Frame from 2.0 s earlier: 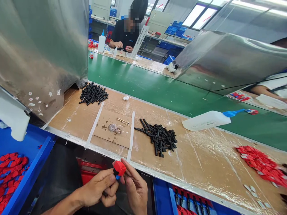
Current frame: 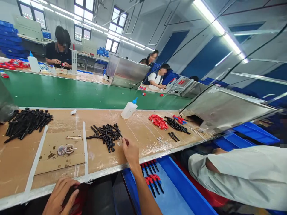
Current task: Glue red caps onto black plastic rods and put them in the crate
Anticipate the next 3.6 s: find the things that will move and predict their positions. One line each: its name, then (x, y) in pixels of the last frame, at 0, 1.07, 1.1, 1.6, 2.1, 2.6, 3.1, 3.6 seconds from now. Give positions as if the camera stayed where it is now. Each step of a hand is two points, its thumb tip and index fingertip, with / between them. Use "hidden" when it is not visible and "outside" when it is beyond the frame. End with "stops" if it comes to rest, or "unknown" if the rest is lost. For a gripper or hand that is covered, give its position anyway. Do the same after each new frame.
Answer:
cotton swab: (73, 149) (73, 149) (73, 149) (72, 151) (73, 150) (75, 155) (67, 173) (64, 174)
left hand: (77, 193)/(78, 186) (55, 186)/(65, 183) (55, 185)/(65, 183) (54, 181)/(64, 179) (53, 180)/(62, 182) (57, 180)/(63, 184) stops
right hand: (122, 138)/(121, 140) (102, 134)/(101, 131) (103, 135)/(102, 131) (71, 153)/(71, 151) (75, 150)/(75, 149) (79, 156)/(79, 153) (73, 173)/(69, 170) (71, 175)/(66, 173)

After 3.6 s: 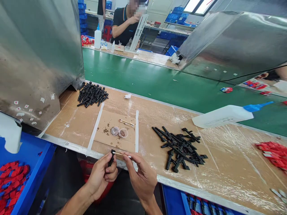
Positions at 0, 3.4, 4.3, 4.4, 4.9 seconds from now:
black plastic rod: (110, 160) (97, 183) (106, 186) (106, 190) (111, 204)
red cap with blue tab: hidden (63, 176) (111, 167) (113, 170) (123, 189)
cotton swab: (122, 155) (128, 134) stops
left hand: (112, 153)/(116, 161) (64, 183)/(65, 172) (106, 165)/(114, 177) (107, 167)/(116, 183) (116, 184)/(119, 197)
right hand: (126, 158)/(125, 155) (104, 179)/(105, 170) (114, 179)/(117, 176) (112, 187)/(117, 168) (119, 208)/(119, 175)

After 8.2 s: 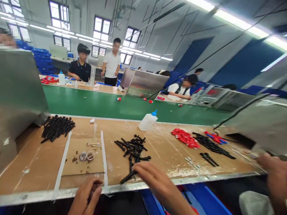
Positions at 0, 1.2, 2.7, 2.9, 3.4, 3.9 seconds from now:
black plastic rod: (129, 177) (80, 186) stops
cotton swab: (93, 155) (98, 156) (89, 175) (89, 176) (89, 175) (96, 171)
left hand: (101, 188)/(103, 185) (80, 176)/(87, 183) stops
right hand: (142, 177)/(133, 168) (100, 156)/(100, 154) (92, 178)/(87, 174) (92, 179)/(87, 175) (92, 179)/(87, 175) (96, 172)/(95, 168)

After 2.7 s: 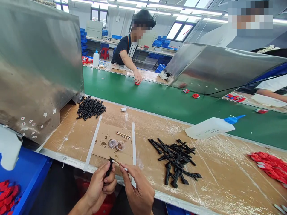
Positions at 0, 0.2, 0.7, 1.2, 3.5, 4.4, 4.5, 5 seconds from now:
black plastic rod: (109, 169) (109, 169) (109, 169) (109, 169) outside (96, 208) (99, 213) (118, 210)
red cap with blue tab: hidden hidden hidden hidden (48, 196) (102, 194) (106, 201) (131, 203)
cotton swab: (120, 165) (121, 166) (120, 166) (126, 162) (124, 147) stops
left hand: (110, 161)/(114, 170) (110, 161)/(115, 170) (110, 161)/(115, 170) (109, 161)/(115, 169) (46, 190)/(58, 180) (94, 181)/(104, 162) (98, 190)/(104, 159) outside/(126, 192)
right hand: (123, 170)/(120, 165) (123, 171)/(120, 166) (124, 171)/(120, 166) (128, 165)/(127, 160) (86, 207)/(91, 195) (97, 209)/(103, 179) outside/(101, 184) outside/(126, 191)

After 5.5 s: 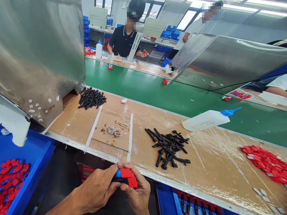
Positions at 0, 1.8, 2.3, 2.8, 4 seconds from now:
red cap with blue tab: (128, 177) outside hidden hidden hidden
black plastic rod: hidden hidden hidden (167, 169) (107, 148)
right hand: (124, 188)/(123, 166) outside (201, 166)/(201, 155) (179, 176)/(175, 163) (127, 133)/(126, 131)

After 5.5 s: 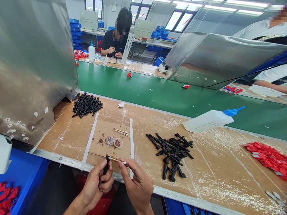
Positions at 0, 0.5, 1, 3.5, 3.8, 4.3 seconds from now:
black plastic rod: (106, 166) (106, 167) (106, 166) hidden (106, 209) (109, 205)
red cap with blue tab: hidden hidden hidden (66, 193) (105, 188) (109, 183)
cotton swab: (117, 160) (118, 163) (117, 164) (122, 145) stops
left hand: (106, 160)/(112, 168) (107, 159)/(112, 168) (107, 160)/(111, 170) (61, 193)/(67, 179) (102, 187)/(104, 179) (104, 181)/(110, 174)

